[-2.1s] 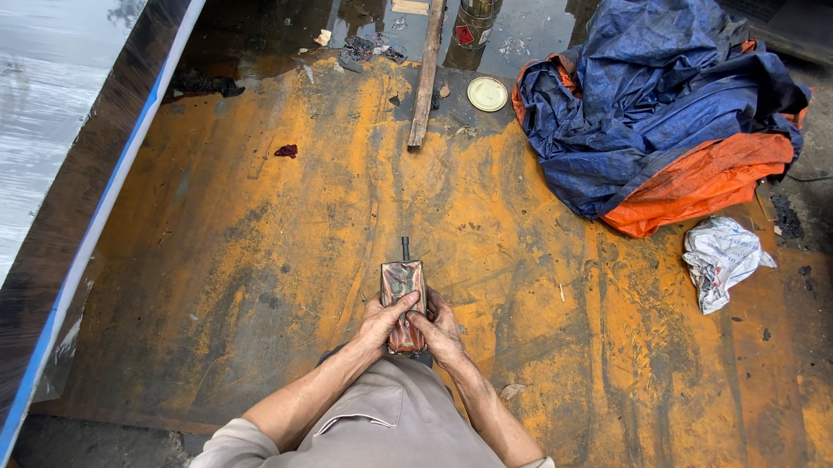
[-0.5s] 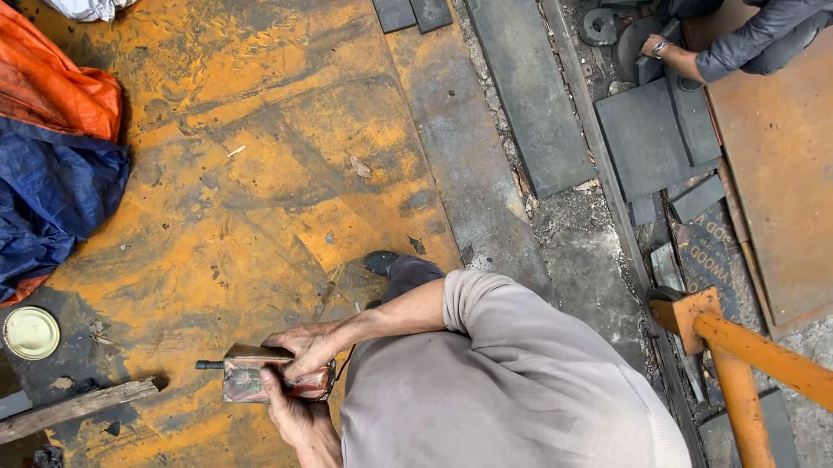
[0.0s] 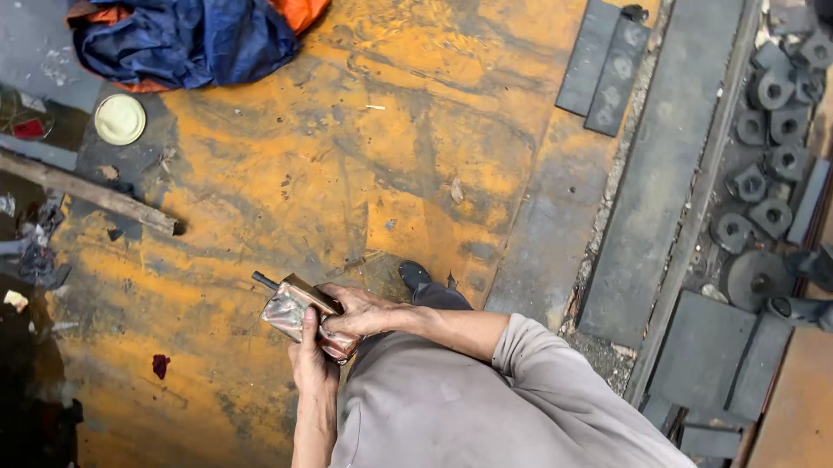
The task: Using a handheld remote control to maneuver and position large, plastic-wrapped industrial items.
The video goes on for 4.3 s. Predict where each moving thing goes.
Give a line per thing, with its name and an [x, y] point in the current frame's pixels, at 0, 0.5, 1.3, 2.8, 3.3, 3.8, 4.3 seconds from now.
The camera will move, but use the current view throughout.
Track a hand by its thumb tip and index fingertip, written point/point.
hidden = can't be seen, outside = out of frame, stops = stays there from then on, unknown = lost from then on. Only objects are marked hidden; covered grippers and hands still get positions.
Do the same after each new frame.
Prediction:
plastic-wrapped red remote control with antenna: [310, 320] [308, 334] [411, 253] [590, 286] [615, 304] [620, 301] [653, 317]
left hand: [303, 316]/[307, 307] [295, 331]/[308, 320] [407, 241]/[407, 240] [612, 276]/[594, 278] [634, 290]/[616, 285] [638, 289]/[620, 284] [673, 302]/[654, 300]
right hand: [326, 331]/[314, 301] [320, 339]/[305, 314] [423, 268]/[424, 237] [585, 339]/[588, 328] [668, 302]/[667, 286] [642, 316]/[635, 297] [672, 315]/[667, 298]

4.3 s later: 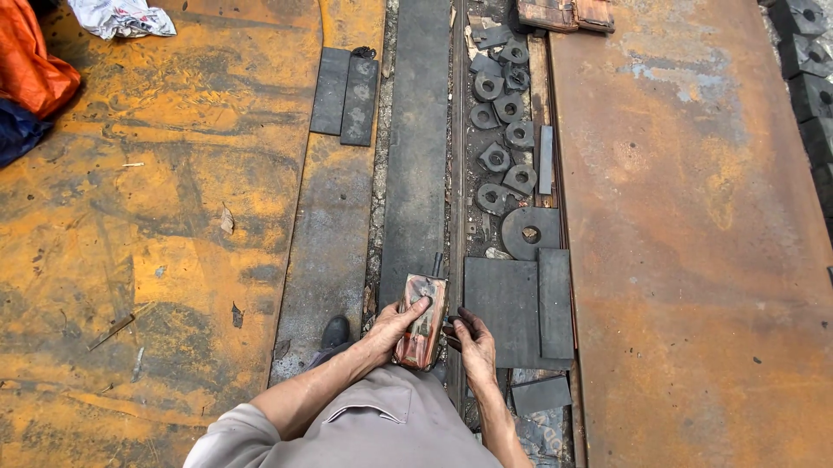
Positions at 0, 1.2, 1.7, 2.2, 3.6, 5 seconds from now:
plastic-wrapped red remote control with antenna: [420, 321] [422, 319] [421, 318] [421, 318] [416, 292] [417, 292]
left hand: [423, 300]/[428, 307] [424, 300]/[429, 302] [423, 298]/[429, 301] [423, 298]/[425, 302] [419, 283]/[416, 274] [421, 283]/[415, 274]
right hand: [458, 321]/[462, 309] [444, 321]/[444, 309] [443, 319]/[441, 307] [444, 320]/[441, 308] [428, 298]/[429, 286] [430, 298]/[431, 287]

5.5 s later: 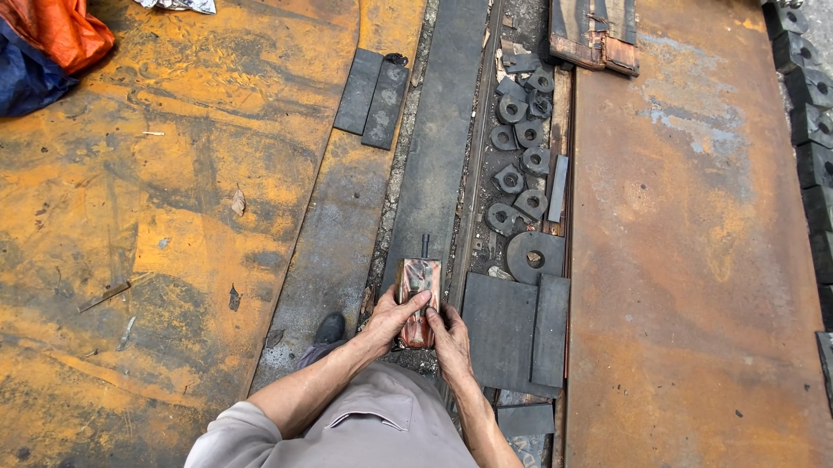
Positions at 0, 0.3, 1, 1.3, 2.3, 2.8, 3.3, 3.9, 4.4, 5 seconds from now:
plastic-wrapped red remote control with antenna: [418, 303] [419, 302] [419, 305] [419, 306] [416, 306] [418, 297] [425, 291] [427, 288] [426, 284] [425, 291]
left hand: [424, 294]/[419, 285] [424, 294]/[418, 285] [424, 297]/[418, 288] [424, 298]/[419, 289] [423, 298]/[417, 290] [424, 290]/[424, 282] [430, 284]/[428, 279] stops
right hand: [431, 310]/[433, 300] [431, 310]/[433, 301] [430, 312]/[433, 302] [431, 314]/[434, 304] [426, 315]/[433, 304] [426, 309]/[435, 296] [433, 306]/[444, 294] stops

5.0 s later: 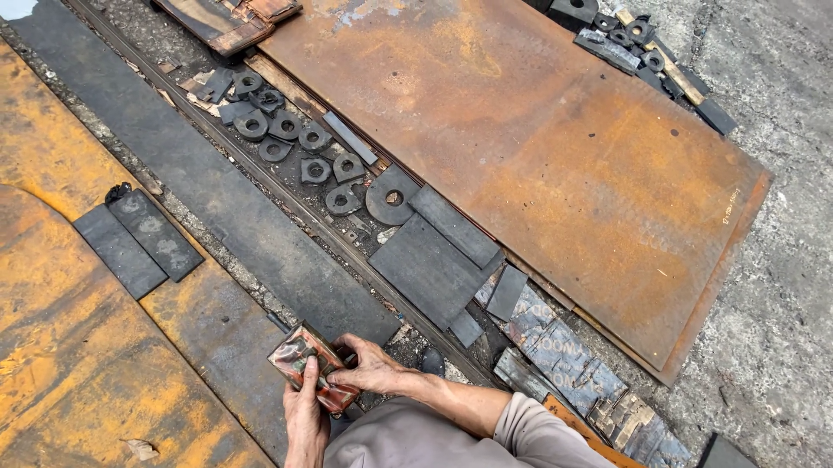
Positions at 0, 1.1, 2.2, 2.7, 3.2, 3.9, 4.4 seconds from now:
plastic-wrapped red remote control with antenna: [315, 369] [323, 383] [324, 431] outside outside outside outside
left hand: [309, 361]/[308, 355] [317, 380]/[312, 364] [318, 426]/[312, 411] outside outside outside outside
right hand: [331, 380]/[332, 350] [337, 394]/[332, 363] [341, 432]/[330, 399] outside outside outside outside

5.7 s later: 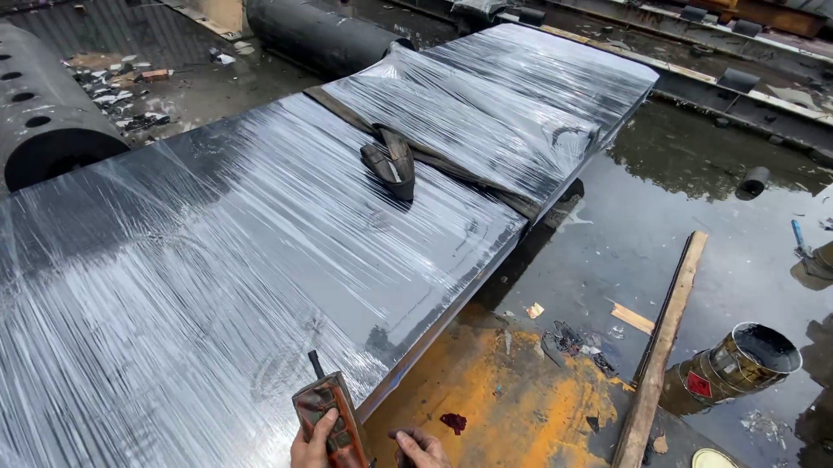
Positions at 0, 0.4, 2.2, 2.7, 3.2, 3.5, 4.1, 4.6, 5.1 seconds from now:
plastic-wrapped red remote control with antenna: [332, 423] [369, 395] hidden hidden hidden [324, 233] [387, 280] stops
dark gray lifting sling: [397, 151] [397, 151] [397, 151] [416, 120] [404, 121] [411, 120] [408, 140] [409, 132] [414, 133]
left hand: [327, 410]/[326, 401] [366, 382]/[364, 377] unknown

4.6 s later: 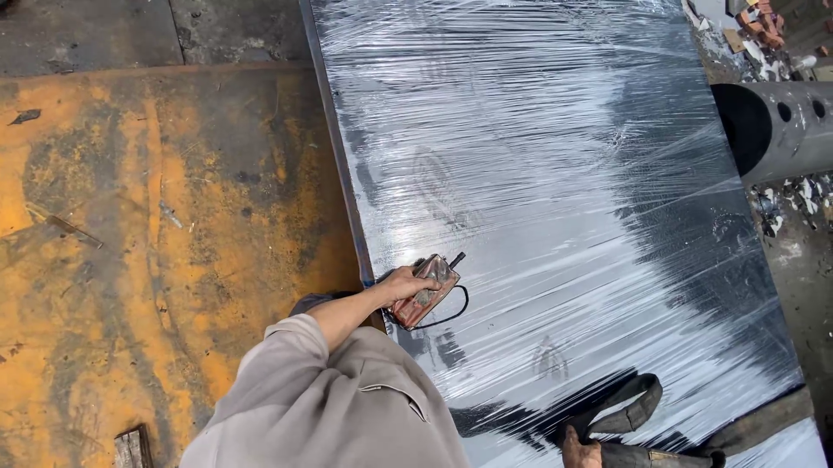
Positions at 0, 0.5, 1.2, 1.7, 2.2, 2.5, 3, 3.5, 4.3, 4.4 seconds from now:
plastic-wrapped red remote control with antenna: [424, 291] [425, 292] [418, 289] [439, 267] [451, 283] [442, 296] [412, 294] [428, 325] [456, 372] [456, 372]
dark gray lifting sling: [657, 458] [654, 466] [657, 452] [652, 456] [636, 445] [628, 444] [605, 406] [631, 418] [660, 445] [660, 445]
left hand: [437, 286]/[431, 282] [439, 288]/[428, 282] [433, 282]/[427, 283] [454, 260]/[449, 258] [468, 277]/[462, 274] [460, 292]/[455, 288] [430, 290]/[423, 288] [445, 324]/[441, 318] [473, 377]/[466, 375] [475, 379]/[468, 376]
right hand: [567, 423]/[594, 436] [557, 431]/[582, 446] [559, 410]/[574, 422] [550, 412]/[566, 422] [533, 406]/[551, 415] [530, 401]/[549, 411] [515, 378]/[537, 384] [520, 392]/[557, 406] outside outside

